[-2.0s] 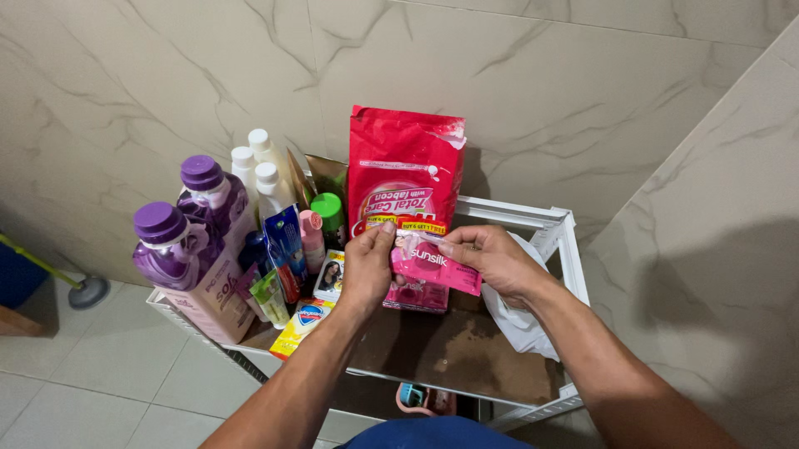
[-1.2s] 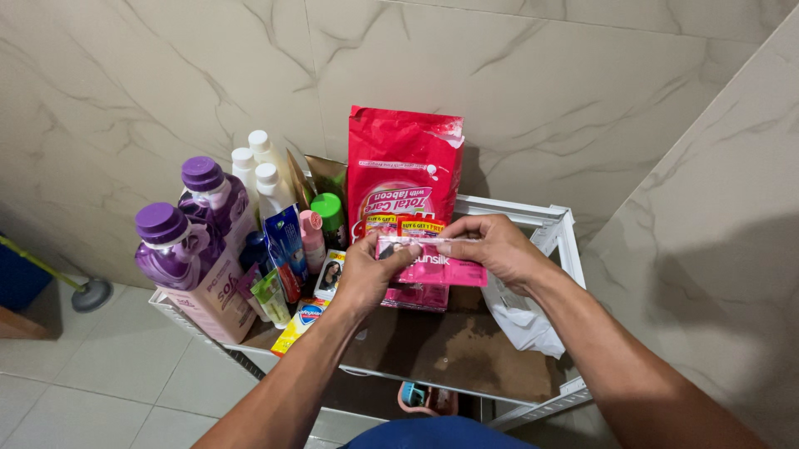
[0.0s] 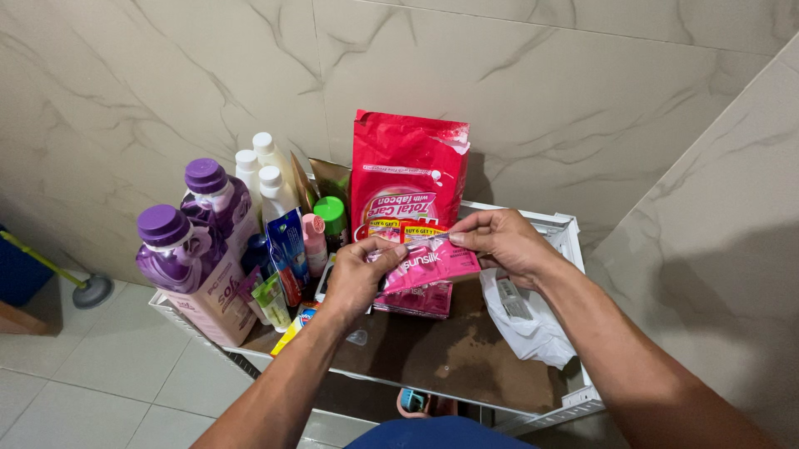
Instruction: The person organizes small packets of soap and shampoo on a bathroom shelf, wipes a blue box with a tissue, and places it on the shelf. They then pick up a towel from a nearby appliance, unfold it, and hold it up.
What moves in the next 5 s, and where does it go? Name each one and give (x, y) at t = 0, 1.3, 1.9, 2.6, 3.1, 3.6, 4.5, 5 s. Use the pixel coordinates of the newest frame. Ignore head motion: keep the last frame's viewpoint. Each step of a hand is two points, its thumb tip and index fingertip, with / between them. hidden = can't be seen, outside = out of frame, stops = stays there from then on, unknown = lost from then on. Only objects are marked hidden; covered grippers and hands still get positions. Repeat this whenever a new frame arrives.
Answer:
pink Sunsilk shampoo sachet: (426, 262) (431, 252) (426, 264) (429, 281) (417, 301) (416, 296) (416, 293) (418, 289)
left hand: (402, 251)/(405, 258) (401, 263)/(395, 273) (387, 262)/(388, 283) (391, 272)/(389, 284) (374, 298)/(381, 307) (380, 291)/(373, 302) (377, 287)/(369, 304) (375, 286)/(366, 305)
right hand: (455, 236)/(451, 237) (462, 240)/(460, 243) (456, 253)/(453, 255) (457, 270)/(457, 280) (449, 297)/(448, 304) (448, 294)/(453, 301) (445, 296)/(454, 306) (447, 292)/(455, 309)

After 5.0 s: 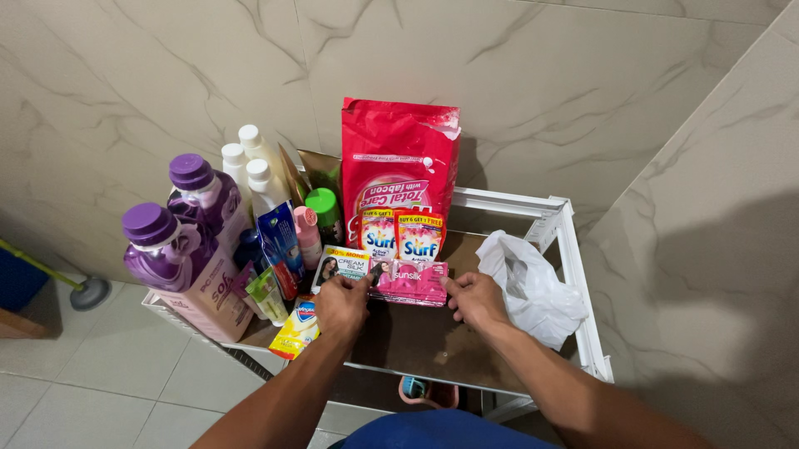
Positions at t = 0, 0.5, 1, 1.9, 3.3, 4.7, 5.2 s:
pink Sunsilk shampoo sachet: hidden hidden hidden (511, 275) (508, 269) (418, 258) (424, 277)
white plastic bag: (532, 288) (532, 288) (528, 290) (527, 308) (524, 314) stops
left hand: (369, 276)/(361, 295) (381, 264)/(376, 281) (497, 299)/(499, 263) (489, 297)/(476, 266) (462, 251)/(467, 247) (395, 250)/(373, 229) (405, 271)/(404, 253)
right hand: (442, 279)/(450, 296) (454, 266)/(460, 290) (514, 281)/(511, 270) (514, 292)/(518, 268) (505, 258)/(498, 250) (438, 241)/(423, 243) (427, 248)/(424, 249)

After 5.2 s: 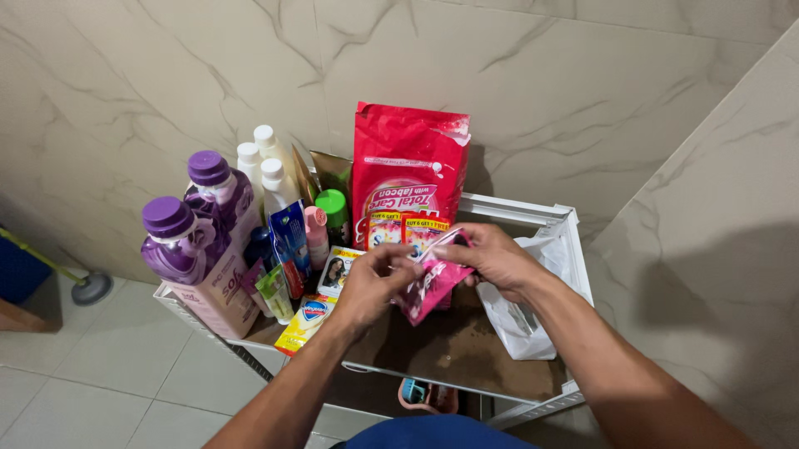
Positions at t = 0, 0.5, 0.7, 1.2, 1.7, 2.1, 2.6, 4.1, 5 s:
pink Sunsilk shampoo sachet: (433, 277) (402, 272) (402, 287) (407, 275) (402, 266) (399, 260) (397, 256) (408, 281) (415, 276)
left hand: (415, 271)/(413, 253) (395, 264)/(385, 263) (385, 280)/(375, 264) (367, 264)/(378, 271) (371, 250)/(380, 253) (367, 246)/(375, 247) (369, 237)/(376, 241) (372, 286)/(369, 286) (381, 277)/(371, 279)
right hand: (437, 249)/(434, 250) (416, 279)/(413, 275) (421, 295)/(421, 294) (435, 261)/(436, 269) (428, 243)/(426, 254) (423, 238)/(424, 242) (414, 241)/(415, 244) (437, 290)/(437, 279) (445, 279)/(454, 279)

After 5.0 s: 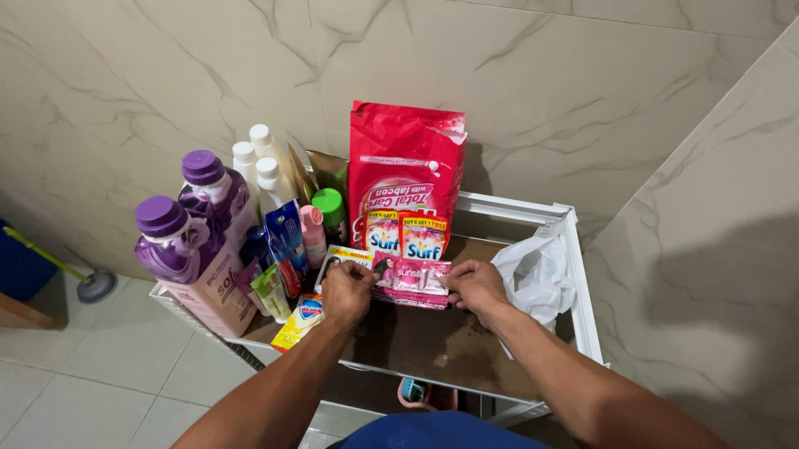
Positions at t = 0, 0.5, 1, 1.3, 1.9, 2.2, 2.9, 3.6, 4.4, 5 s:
pink Sunsilk shampoo sachet: hidden hidden hidden hidden hidden hidden hidden (496, 291) (488, 278) (511, 262)
white plastic bag: (537, 282) (537, 282) (537, 282) (537, 282) (537, 282) (537, 282) (523, 293) (511, 305) (504, 303) (501, 297)
left hand: (377, 277)/(366, 279) (370, 279)/(362, 277) (368, 273)/(360, 273) (375, 279)/(364, 275) (368, 302)/(356, 276) (372, 301)/(358, 277) (437, 288)/(436, 282) (460, 304)/(460, 280) (453, 305)/(451, 267) (447, 306)/(447, 274)
right hand: (441, 279)/(451, 279) (429, 302)/(450, 258) (430, 305)/(446, 262) (435, 305)/(447, 262) (430, 304)/(440, 261) (431, 304)/(441, 259) (518, 283)/(525, 274) (513, 301)/(514, 283) (502, 290)/(494, 267) (505, 255)/(501, 246)

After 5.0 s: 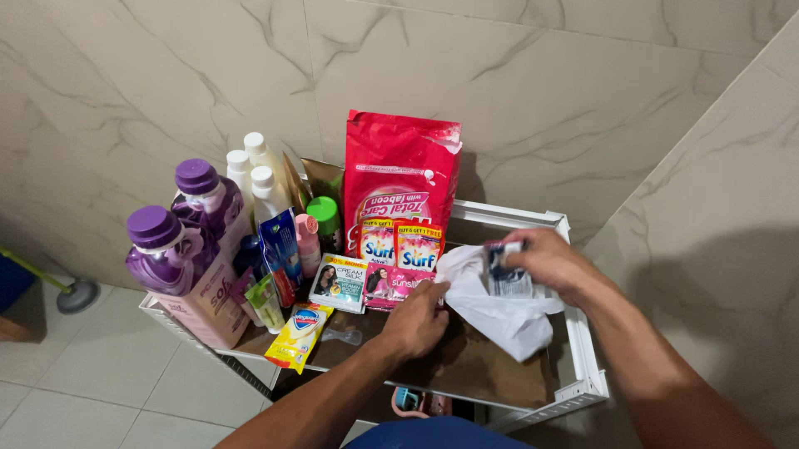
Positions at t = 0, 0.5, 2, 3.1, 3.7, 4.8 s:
pink Sunsilk shampoo sachet: (508, 271) (514, 224) (380, 267) (385, 272) (405, 269) (399, 274)
white plastic bag: (499, 307) (499, 332) (481, 378) (522, 321) stops
left hand: (444, 315)/(444, 283) (454, 326)/(458, 292) (367, 278)/(379, 276) (363, 277)/(376, 274) (391, 287)/(401, 282) (376, 261)/(375, 259)
right hand: (502, 264)/(497, 255) (519, 204)/(522, 191) (484, 330)/(482, 308) (471, 341)/(482, 319) (431, 251)/(434, 248) (414, 277)/(411, 271)

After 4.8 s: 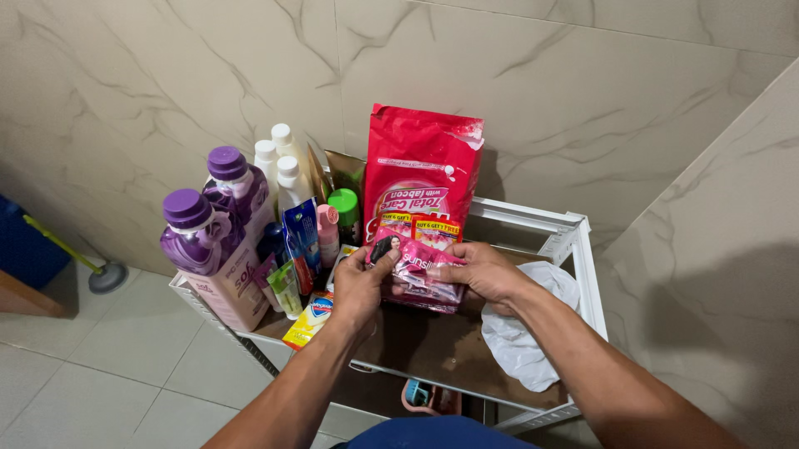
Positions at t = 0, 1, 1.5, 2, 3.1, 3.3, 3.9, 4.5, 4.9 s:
left hand: (396, 251)/(395, 249) (383, 257)/(396, 261) (385, 262)/(387, 269) (387, 265)/(385, 264) (380, 265)/(378, 264) (380, 266)/(378, 264) (384, 267)/(374, 267) (387, 259)/(380, 258) (405, 261)/(404, 258)
right hand: (433, 268)/(429, 263) (439, 265)/(436, 268) (451, 262)/(451, 270) (458, 266)/(454, 268) (459, 270)/(460, 271) (456, 275)/(460, 277) (458, 276)/(468, 278) (475, 295)/(493, 265) (519, 324)/(509, 310)

